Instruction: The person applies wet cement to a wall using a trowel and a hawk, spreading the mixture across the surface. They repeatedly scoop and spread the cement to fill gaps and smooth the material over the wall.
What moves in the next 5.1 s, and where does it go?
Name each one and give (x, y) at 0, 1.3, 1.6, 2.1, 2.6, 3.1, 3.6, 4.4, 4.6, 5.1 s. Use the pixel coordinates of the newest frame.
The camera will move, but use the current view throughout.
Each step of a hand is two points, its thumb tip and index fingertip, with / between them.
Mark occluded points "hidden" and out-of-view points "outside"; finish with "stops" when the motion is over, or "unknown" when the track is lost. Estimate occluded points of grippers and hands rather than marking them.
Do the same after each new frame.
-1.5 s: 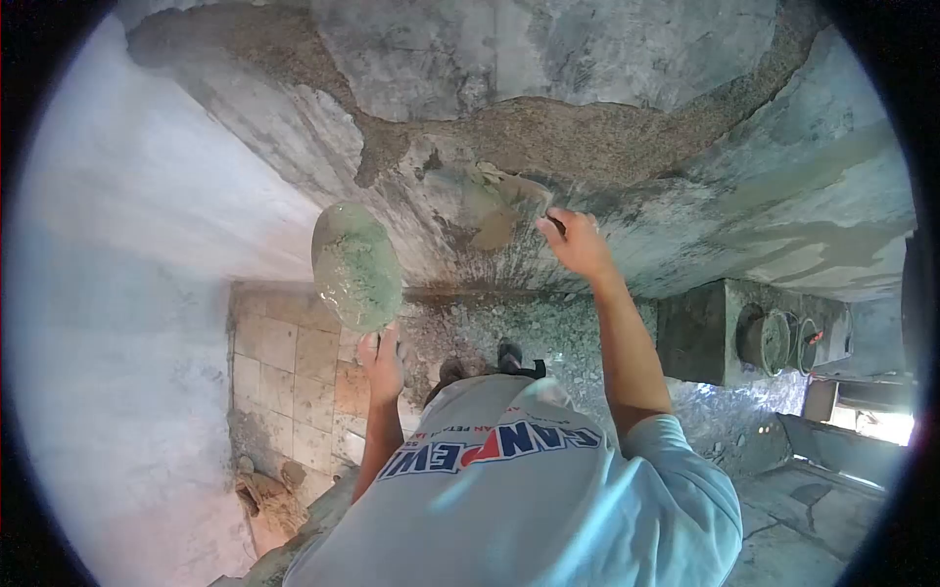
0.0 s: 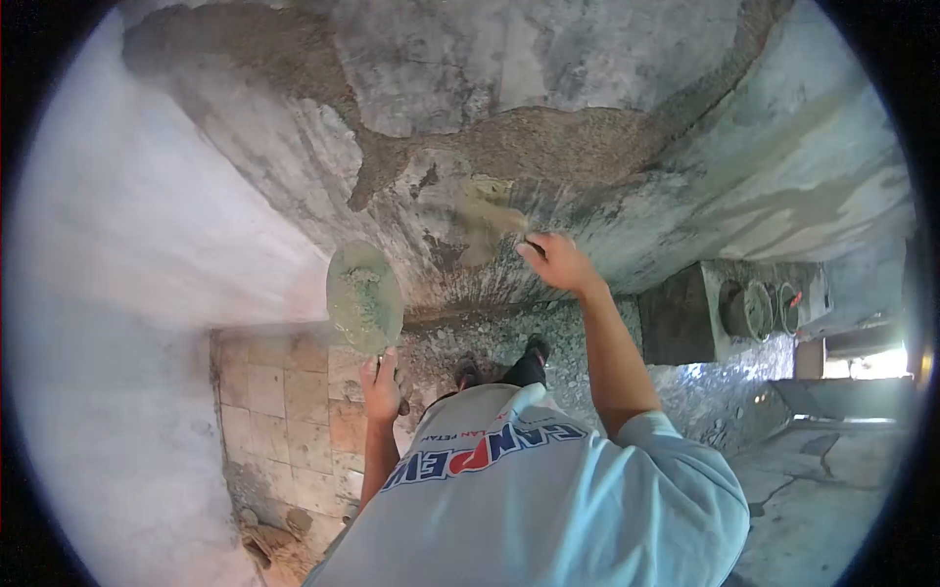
large oval-bladed trowel: (364, 302) (373, 279) (366, 287) (369, 289) (374, 293) (373, 300) (370, 307) (357, 315) (356, 313) (378, 308)
small pointed trowel: (504, 222) (518, 169) (532, 194) (541, 204) (484, 203) (522, 232) (535, 226) (472, 217) (477, 233) (489, 215)
left hand: (389, 349)/(390, 365) (395, 326)/(397, 345) (390, 332)/(394, 345) (392, 334)/(394, 352) (396, 340)/(397, 358) (395, 350)/(400, 366) (395, 352)/(396, 369) (381, 359)/(385, 383) (381, 358)/(385, 379) (398, 358)/(400, 372)
right hand: (525, 246)/(536, 249) (539, 192)/(555, 187) (547, 222)/(566, 222) (551, 237)/(560, 250) (491, 233)/(493, 228) (531, 261)/(537, 263) (540, 256)/(548, 257) (474, 243)/(474, 246) (482, 258)/(483, 264) (496, 239)/(500, 247)

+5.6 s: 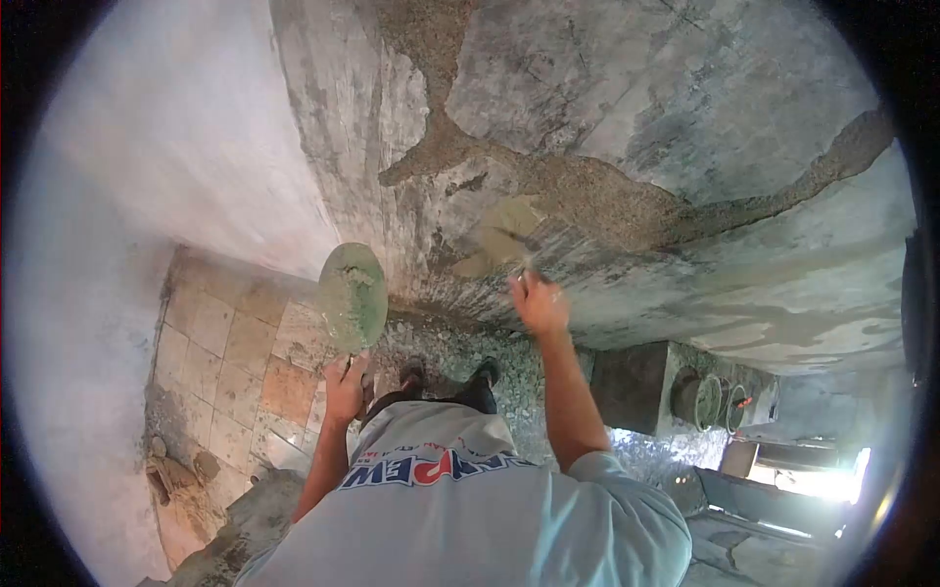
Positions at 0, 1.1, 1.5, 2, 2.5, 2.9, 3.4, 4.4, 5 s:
large oval-bladed trowel: (352, 302) (398, 289) (452, 289) (478, 302) (433, 298) (427, 297) (437, 288) (418, 296) (368, 289)
small pointed trowel: (508, 248) (510, 328) (510, 298) (517, 312) (530, 259) (540, 236) (561, 248) (542, 264) (482, 220)
left hand: (364, 354)/(359, 372) (401, 348)/(400, 359) (445, 350)/(441, 361) (472, 357)/(459, 361) (432, 356)/(426, 370) (431, 352)/(423, 371) (439, 343)/(430, 359) (421, 349)/(418, 362) (367, 346)/(358, 361)
right hand: (515, 280)/(527, 282) (506, 348)/(509, 338) (527, 328)/(532, 312) (527, 345)/(535, 331) (535, 299)/(544, 278) (549, 273)/(549, 262) (566, 284)/(567, 278) (539, 301)/(536, 301) (471, 245)/(458, 255)

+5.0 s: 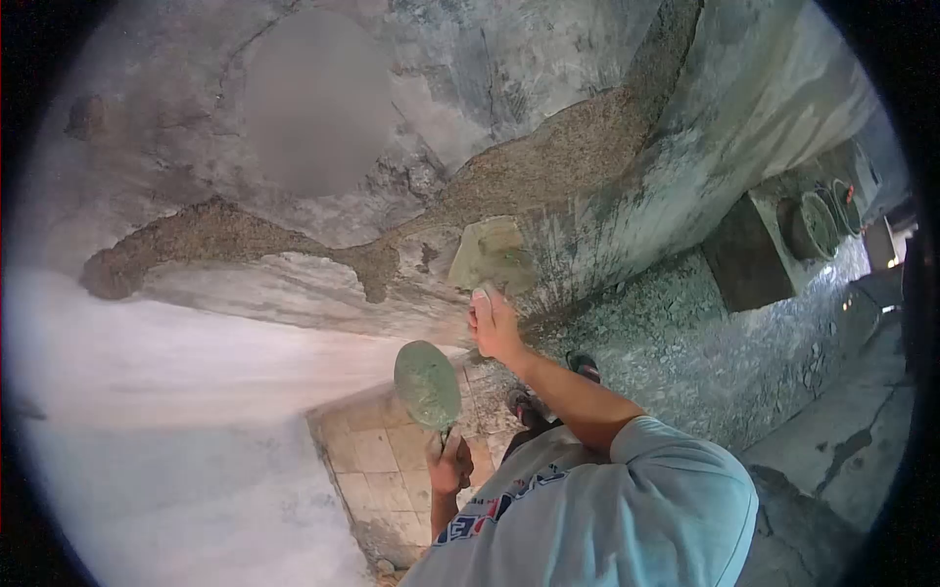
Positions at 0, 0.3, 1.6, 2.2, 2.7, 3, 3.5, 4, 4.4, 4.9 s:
large oval-bladed trowel: (427, 389) (408, 392) (400, 389) (405, 389) (393, 392) (391, 397) (389, 394) (405, 380) (427, 372) (451, 376)
small pointed trowel: (468, 266) (464, 278) (466, 283) (483, 271) (489, 277) (471, 285) (496, 299) (514, 228) (519, 264) (548, 222)
left hand: (456, 432)/(457, 448) (430, 439)/(429, 455) (411, 431)/(407, 445) (417, 433)/(412, 443) (409, 434)/(407, 443) (407, 438)/(406, 447) (410, 435)/(409, 446) (435, 419)/(437, 432) (462, 409)/(466, 419) (488, 410)/(495, 424)
right hand: (477, 295)/(475, 309) (475, 308)/(473, 323) (475, 314)/(475, 325) (489, 300)/(479, 315) (489, 305)/(481, 319) (474, 305)/(467, 323) (506, 326)/(517, 316) (530, 261)/(540, 249) (544, 282)/(553, 273) (571, 247)/(582, 243)

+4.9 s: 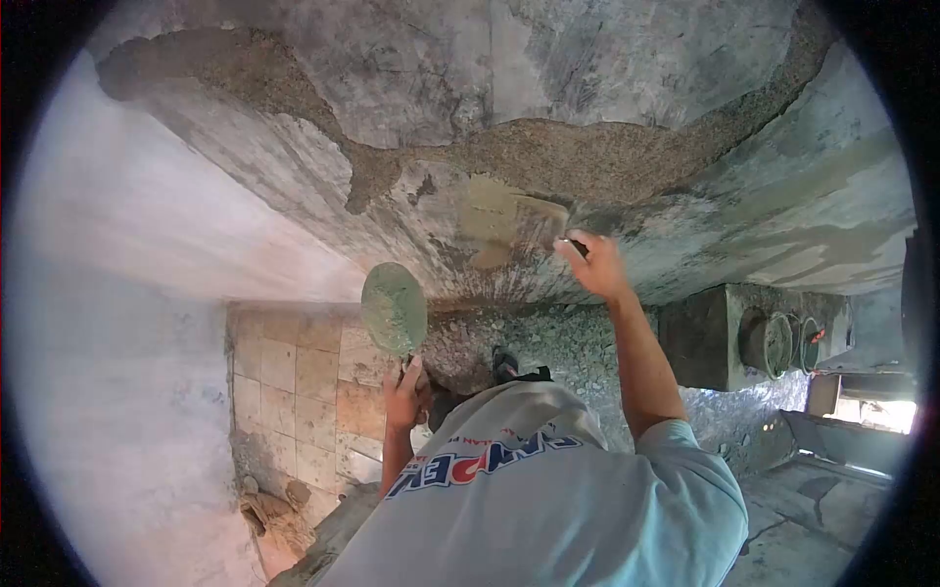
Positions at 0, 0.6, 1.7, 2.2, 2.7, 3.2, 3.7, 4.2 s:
large oval-bladed trowel: (394, 313) (390, 318) (434, 305) (460, 303) (472, 278) (441, 307) (417, 334) (390, 338)
small pointed trowel: (548, 213) (502, 215) (475, 295) (474, 286) (492, 224) (510, 222) (555, 233) (496, 222)
left hand: (416, 360)/(416, 376) (414, 363)/(416, 376) (450, 363)/(448, 354) (468, 363)/(458, 349) (480, 338)/(466, 333) (461, 362)/(453, 365) (441, 386)/(435, 391) (422, 380)/(416, 391)
right hand: (559, 243)/(569, 246) (520, 244)/(533, 240) (503, 333)/(503, 320) (505, 315)/(511, 304) (517, 257)/(524, 247) (530, 249)/(541, 239) (565, 263)/(575, 268) (517, 259)/(520, 238)

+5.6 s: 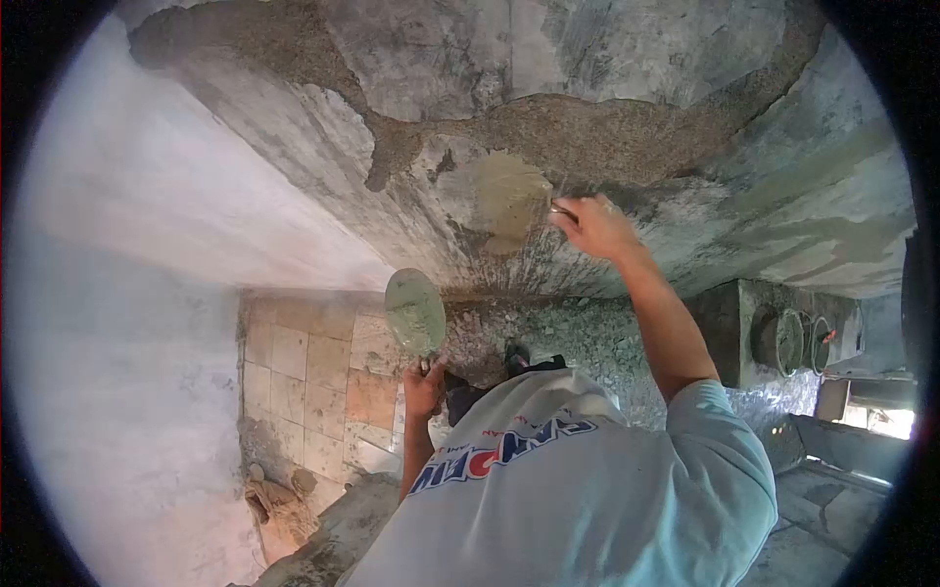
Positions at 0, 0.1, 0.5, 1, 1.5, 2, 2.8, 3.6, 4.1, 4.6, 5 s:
small pointed trowel: (532, 189) (552, 184) (522, 225) (515, 191) (552, 167) (545, 204) (507, 203) (502, 206) (540, 181) (530, 191) (535, 184)
right hand: (556, 217)/(560, 206) (573, 217)/(575, 205) (547, 253)/(550, 243) (540, 224)/(545, 211) (571, 216)/(573, 197) (570, 234)/(575, 223) (530, 233)/(535, 226) (524, 236)/(528, 226) (547, 223)/(554, 207) (557, 216)/(558, 202) (559, 222)/(566, 211)

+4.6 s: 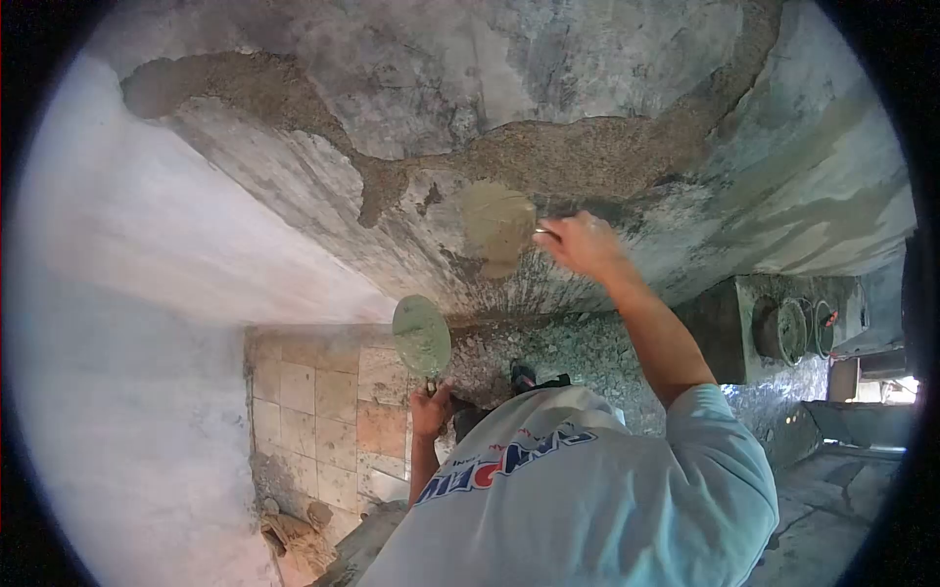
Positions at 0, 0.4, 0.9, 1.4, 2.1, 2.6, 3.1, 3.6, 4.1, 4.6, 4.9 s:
large oval-bladed trowel: (421, 339) (420, 343) (417, 348) (411, 354) (417, 340) (420, 344) (427, 339) (442, 321) (421, 345) (366, 385) (354, 420)
small pointed trowel: (515, 216) (519, 209) (507, 216) (507, 234) (524, 173) (518, 226) (587, 210) (490, 320) (425, 361) (431, 328) (502, 316)
left hand: (451, 381)/(444, 392) (446, 384)/(441, 393) (446, 385)/(444, 387) (442, 391)/(438, 401) (445, 380)/(437, 394) (449, 386)/(445, 396) (454, 383)/(449, 392) (458, 374)/(456, 382) (427, 409)/(425, 392) (377, 438)/(372, 421) (378, 461)/(373, 462)
right hand: (543, 237)/(544, 223) (545, 243)/(551, 231) (533, 247)/(539, 240) (534, 270)/(539, 259) (539, 222)/(545, 207) (545, 251)/(546, 237) (595, 254)/(598, 243) (519, 359)/(514, 335) (466, 393)/(466, 375) (458, 352)/(459, 347) (512, 350)/(520, 342)

